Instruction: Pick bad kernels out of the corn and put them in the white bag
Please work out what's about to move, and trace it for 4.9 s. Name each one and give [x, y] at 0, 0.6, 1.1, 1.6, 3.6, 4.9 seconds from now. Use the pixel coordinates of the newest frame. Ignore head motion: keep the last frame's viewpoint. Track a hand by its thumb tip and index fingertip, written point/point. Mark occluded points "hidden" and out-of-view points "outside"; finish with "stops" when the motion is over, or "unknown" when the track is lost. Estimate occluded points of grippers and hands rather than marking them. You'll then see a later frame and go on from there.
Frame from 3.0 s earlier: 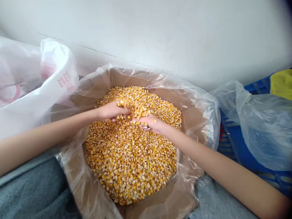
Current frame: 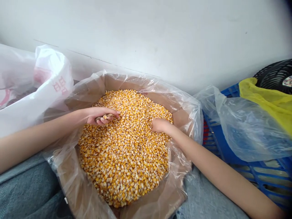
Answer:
left hand: [120, 114]/[118, 118] [120, 112]/[124, 115] [123, 113]/[119, 117] [123, 115]/[117, 118] unknown
right hand: [154, 130]/[154, 129] [150, 111]/[145, 115] [153, 103]/[146, 116] [141, 147]/[143, 145] [143, 147]/[145, 150] [141, 146]/[142, 148]

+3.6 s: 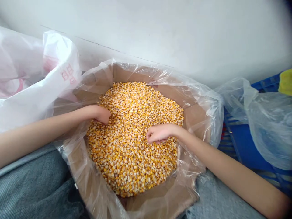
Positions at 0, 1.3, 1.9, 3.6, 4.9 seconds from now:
bunch of brown kernels: hidden [114, 115] [110, 110] hidden hidden
right hand: [151, 142]/[153, 145] [149, 141]/[149, 143] [149, 140]/[149, 143] [148, 139]/[149, 142] [148, 149]/[153, 149]

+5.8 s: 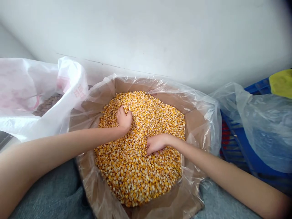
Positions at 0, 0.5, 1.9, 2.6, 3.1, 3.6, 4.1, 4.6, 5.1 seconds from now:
left hand: [128, 112]/[124, 106] [152, 113]/[154, 107] [135, 108]/[138, 106] unknown
right hand: [150, 155]/[156, 155] [148, 156]/[156, 157] [149, 155]/[156, 156] [149, 156]/[156, 156] [149, 156]/[156, 156] [149, 155]/[157, 155] [148, 156]/[156, 156] [153, 123]/[149, 124] [150, 116]/[148, 112]

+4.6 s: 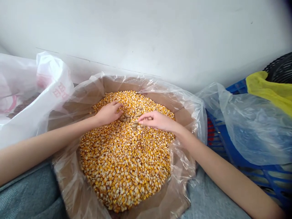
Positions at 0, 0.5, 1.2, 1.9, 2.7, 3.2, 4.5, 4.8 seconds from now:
bunch of brown kernels: hidden hidden [154, 108] [153, 120] [159, 116] [161, 113] [25, 78] outside
left hand: [124, 112]/[124, 108] [126, 119]/[128, 118] [120, 109]/[122, 112] [124, 123]/[125, 120] [121, 110]/[118, 114] [104, 74]/[103, 85] [134, 132]/[139, 121] [131, 130]/[136, 122]
right hand: [141, 124]/[138, 125] [139, 117]/[138, 113] [155, 102]/[150, 105] [149, 123]/[148, 122] [153, 107]/[151, 114] [154, 105]/[153, 111] [2, 47]/[2, 63] [66, 84]/[59, 87]

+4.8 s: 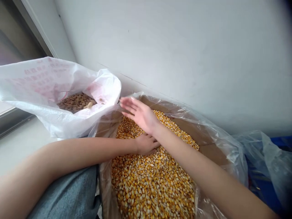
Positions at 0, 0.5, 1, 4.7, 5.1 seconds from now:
left hand: [158, 150]/[163, 143] [156, 144]/[161, 140] [158, 140]/[155, 138] [174, 131]/[173, 138] [153, 143]/[149, 141]
right hand: [132, 100]/[124, 100] [173, 148]/[169, 144] [170, 152]/[169, 151] [175, 147]/[173, 147] [182, 162]/[182, 161]

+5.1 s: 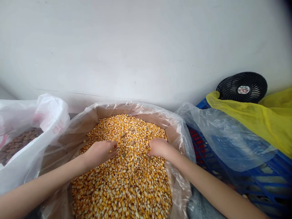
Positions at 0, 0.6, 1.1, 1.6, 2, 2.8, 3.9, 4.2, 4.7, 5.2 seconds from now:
bunch of brown kernels: hidden hidden [138, 149] hidden hidden [137, 142] [139, 138] [139, 136] [133, 142] [127, 141]
left hand: [117, 151]/[116, 150] [114, 148]/[110, 149] [100, 123]/[99, 127] [106, 146]/[103, 148] [104, 150]/[100, 152] [102, 134]/[102, 136] [104, 136]/[101, 142] [101, 130]/[104, 128] [101, 143]/[101, 144] [96, 152]/[96, 152]
right hand: [150, 155]/[151, 153] [144, 167]/[148, 163] [137, 151]/[136, 153] [126, 158]/[125, 156] [121, 154]/[123, 155] [135, 129]/[141, 141] [134, 133]/[136, 137] [138, 130]/[137, 133] [128, 144]/[127, 143] [124, 144]/[125, 142]

